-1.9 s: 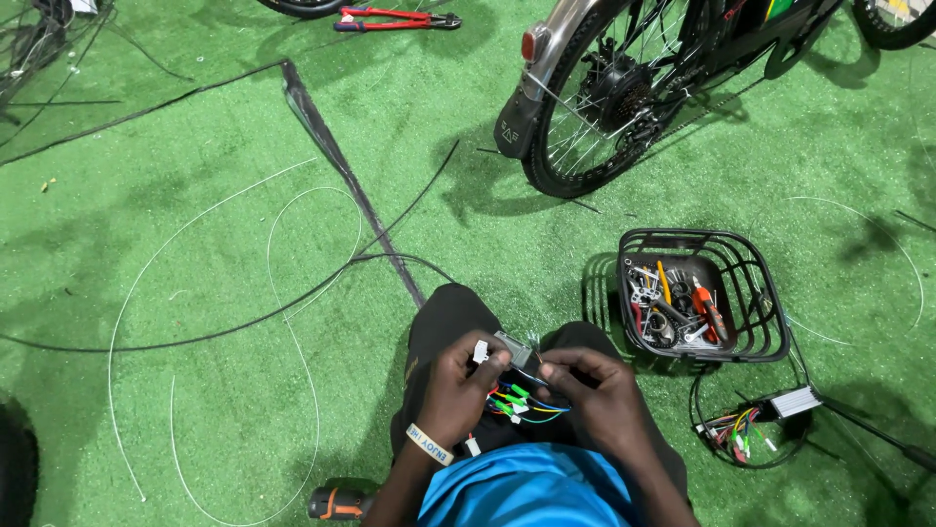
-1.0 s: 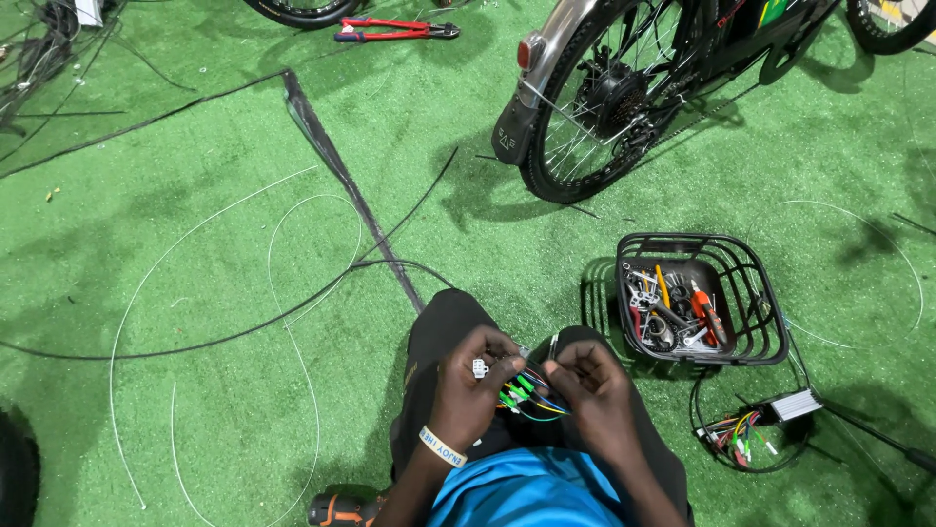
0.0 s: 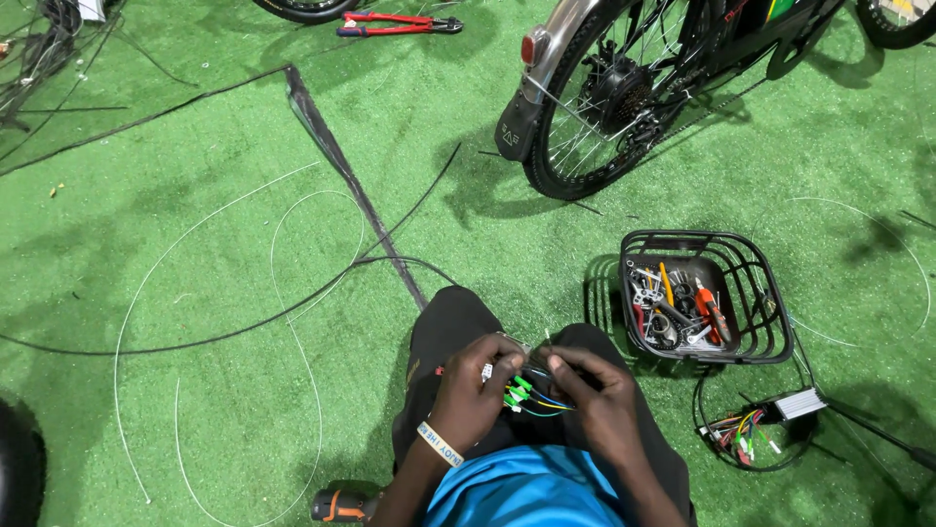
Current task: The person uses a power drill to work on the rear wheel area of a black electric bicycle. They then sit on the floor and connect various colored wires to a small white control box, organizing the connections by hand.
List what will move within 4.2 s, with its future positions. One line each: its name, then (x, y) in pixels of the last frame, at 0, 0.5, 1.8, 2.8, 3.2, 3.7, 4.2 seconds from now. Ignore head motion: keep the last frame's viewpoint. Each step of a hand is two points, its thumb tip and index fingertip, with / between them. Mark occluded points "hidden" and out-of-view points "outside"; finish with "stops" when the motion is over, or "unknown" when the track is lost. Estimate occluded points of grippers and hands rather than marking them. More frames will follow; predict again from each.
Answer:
small control box with colored wires and connectors: (522, 388) (523, 388) (530, 387) (526, 397) (530, 402) stops
left hand: (516, 361)/(522, 361) (523, 366)/(513, 353) (527, 372)/(533, 346) (520, 369)/(535, 354) (530, 374)/(546, 363) (529, 378)/(548, 373) (530, 387)/(549, 383)
right hand: (554, 369)/(546, 355) (569, 365)/(562, 356) (563, 381)/(556, 373) (565, 388)/(560, 389) (566, 397)/(563, 403) (565, 400)/(566, 411) (572, 406)/(561, 414)

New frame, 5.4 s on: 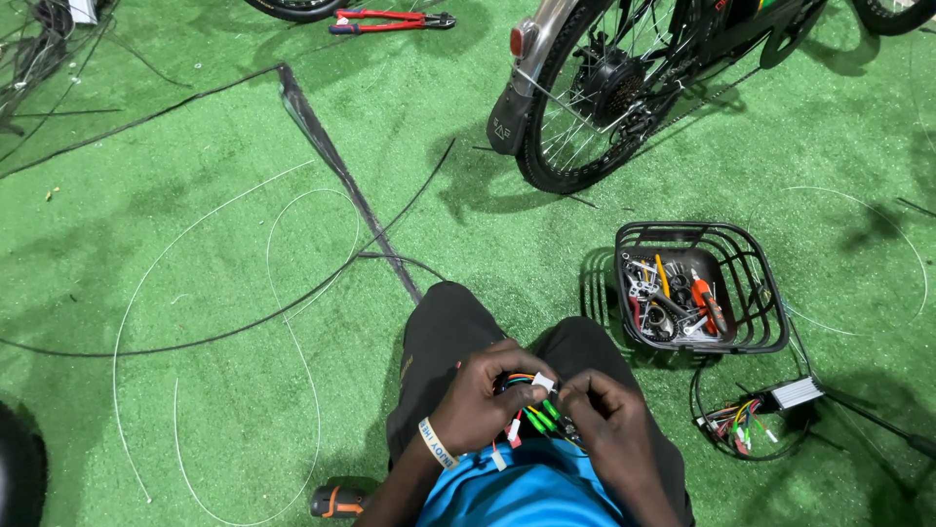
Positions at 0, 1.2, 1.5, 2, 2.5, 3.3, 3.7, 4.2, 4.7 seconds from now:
small control box with colored wires and connectors: (532, 404) (511, 405) stops
left hand: (537, 397)/(548, 385) (510, 373)/(520, 363) (501, 368)/(509, 359) (519, 388)/(518, 371) (511, 390)/(512, 372) (514, 375)/(519, 371) (518, 376)/(523, 370) (511, 371)/(512, 369) (517, 372)/(512, 365)
right hand: (568, 402)/(560, 409) (552, 406)/(541, 384) (558, 393)/(556, 380) (552, 394)/(566, 384) (554, 385)/(543, 374) (541, 389)/(533, 377) (544, 383)/(537, 380) (556, 380)/(549, 362) (539, 386)/(535, 372)

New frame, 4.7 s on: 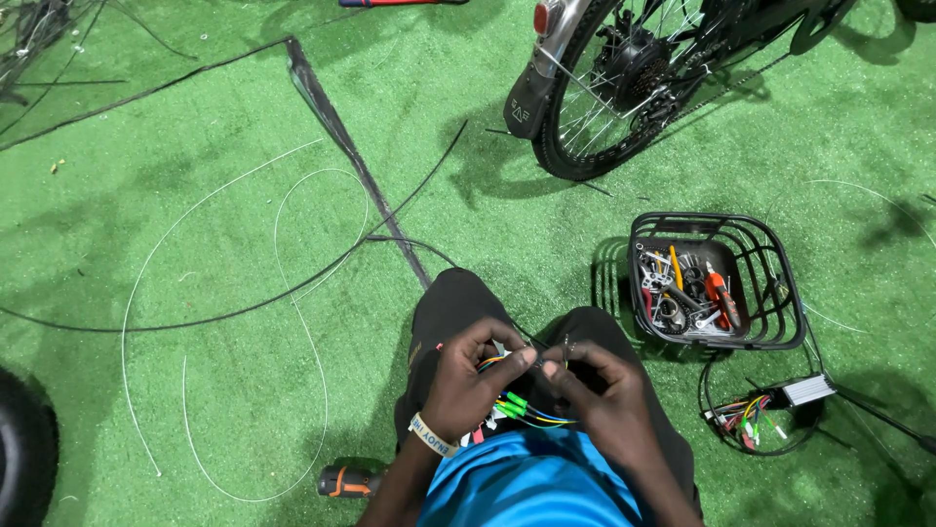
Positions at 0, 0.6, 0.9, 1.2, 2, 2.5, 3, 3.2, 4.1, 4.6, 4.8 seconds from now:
left hand: (528, 362)/(523, 355) (531, 352)/(513, 348) (536, 350)/(526, 361) (540, 381)/(533, 363) (521, 363)/(522, 349) (524, 367)/(530, 365) (527, 366)/(529, 365) (521, 360)/(523, 359) (518, 380)/(518, 356) (536, 398)/(539, 379) (531, 380)/(532, 358)
right hand: (549, 377)/(546, 362) (542, 390)/(537, 385) (547, 393)/(543, 401) (549, 389)/(547, 390) (553, 378)/(537, 371) (548, 383)/(536, 379) (548, 382)/(538, 373) (564, 365)/(553, 364) (565, 362)/(562, 360) stops

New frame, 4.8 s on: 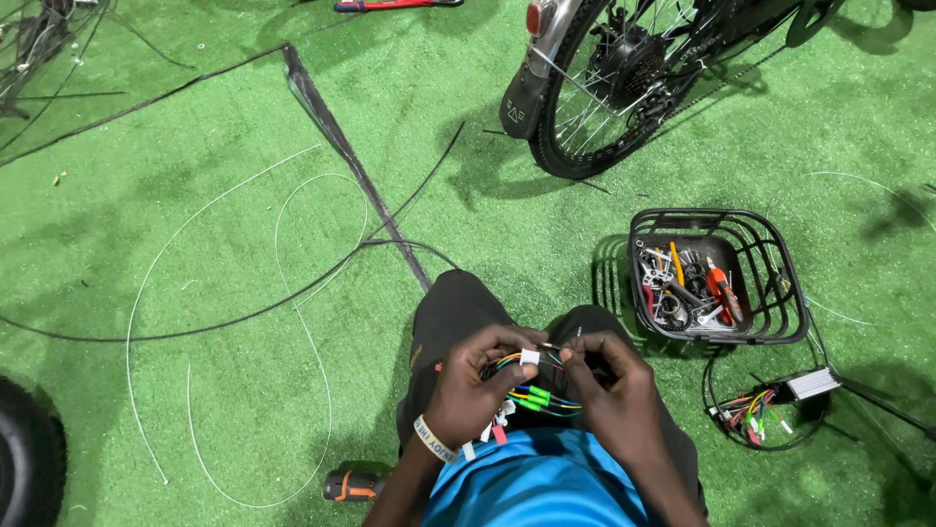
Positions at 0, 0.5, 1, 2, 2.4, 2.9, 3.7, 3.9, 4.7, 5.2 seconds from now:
left hand: (530, 376)/(531, 354) (528, 369)/(529, 346) (529, 371)/(534, 351) (539, 384)/(544, 368) (540, 387)/(546, 369) (539, 390)/(551, 378) (541, 353)/(548, 338) (543, 353)/(550, 338) (534, 350)/(540, 337) (533, 372)/(544, 350)
right hand: (567, 361)/(566, 359) (571, 360)/(566, 364) (567, 371)/(561, 372) (566, 381)/(561, 383) (570, 381)/(562, 380) (564, 389)/(560, 392) (572, 379)/(562, 366) (563, 381)/(555, 373) (585, 360)/(581, 339) (578, 370)/(571, 368)

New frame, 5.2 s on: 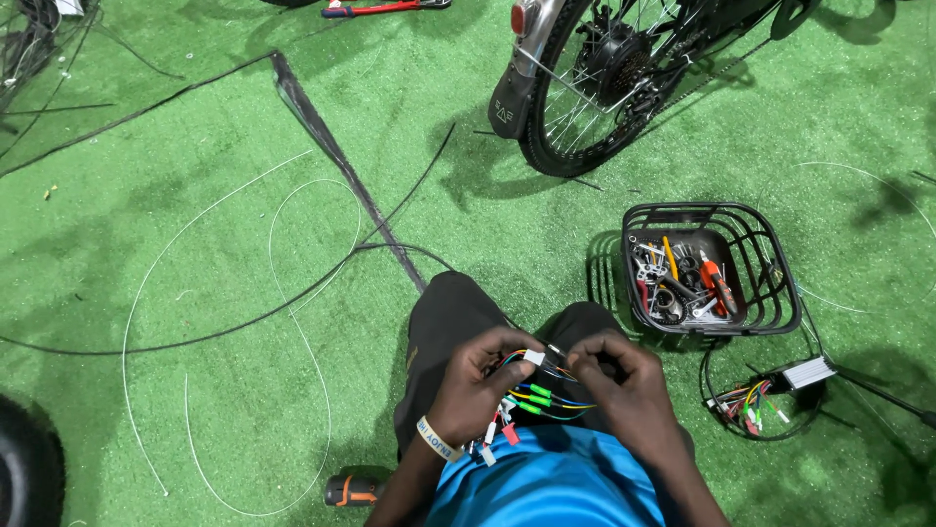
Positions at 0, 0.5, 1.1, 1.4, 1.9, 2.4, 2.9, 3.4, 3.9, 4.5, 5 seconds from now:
left hand: (529, 373)/(538, 350) (526, 385)/(532, 362) (529, 392)/(540, 368) (532, 388)/(542, 369) (531, 382)/(540, 366) (534, 375)/(543, 364) (545, 387)/(538, 360) (543, 384)/(543, 361) (540, 391)/(547, 375) (531, 395)/(541, 382) (536, 405)/(540, 385)
right hand: (574, 369)/(567, 367) (572, 390)/(573, 392) (572, 391)/(567, 391) (574, 391)/(567, 395) (571, 390)/(560, 395) (581, 382)/(566, 389) (586, 376)/(570, 382) (585, 385)/(574, 389) (574, 397)/(567, 399) (569, 407)/(565, 409) (567, 414)/(567, 414)

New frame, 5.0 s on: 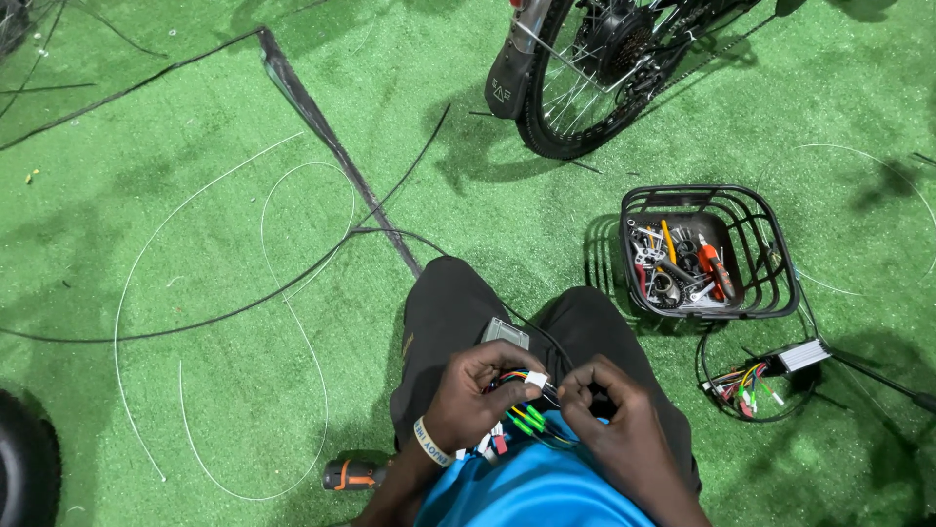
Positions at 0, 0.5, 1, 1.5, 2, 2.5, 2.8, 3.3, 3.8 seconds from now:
left hand: (535, 395)/(539, 375) (537, 395)/(539, 381) (536, 397)/(541, 383) (541, 411)/(550, 400) (530, 408)/(549, 404) (541, 412)/(558, 403) (538, 416)/(563, 412) (538, 406)/(549, 392) (508, 384)/(514, 362)
right hand: (565, 403)/(565, 403) (564, 406)/(562, 407) (574, 411)/(565, 408) (575, 418)/(564, 419) (576, 420)/(564, 422) (577, 414)/(564, 425) (574, 426)/(565, 432) (570, 429)/(563, 427) (547, 409)/(533, 390)

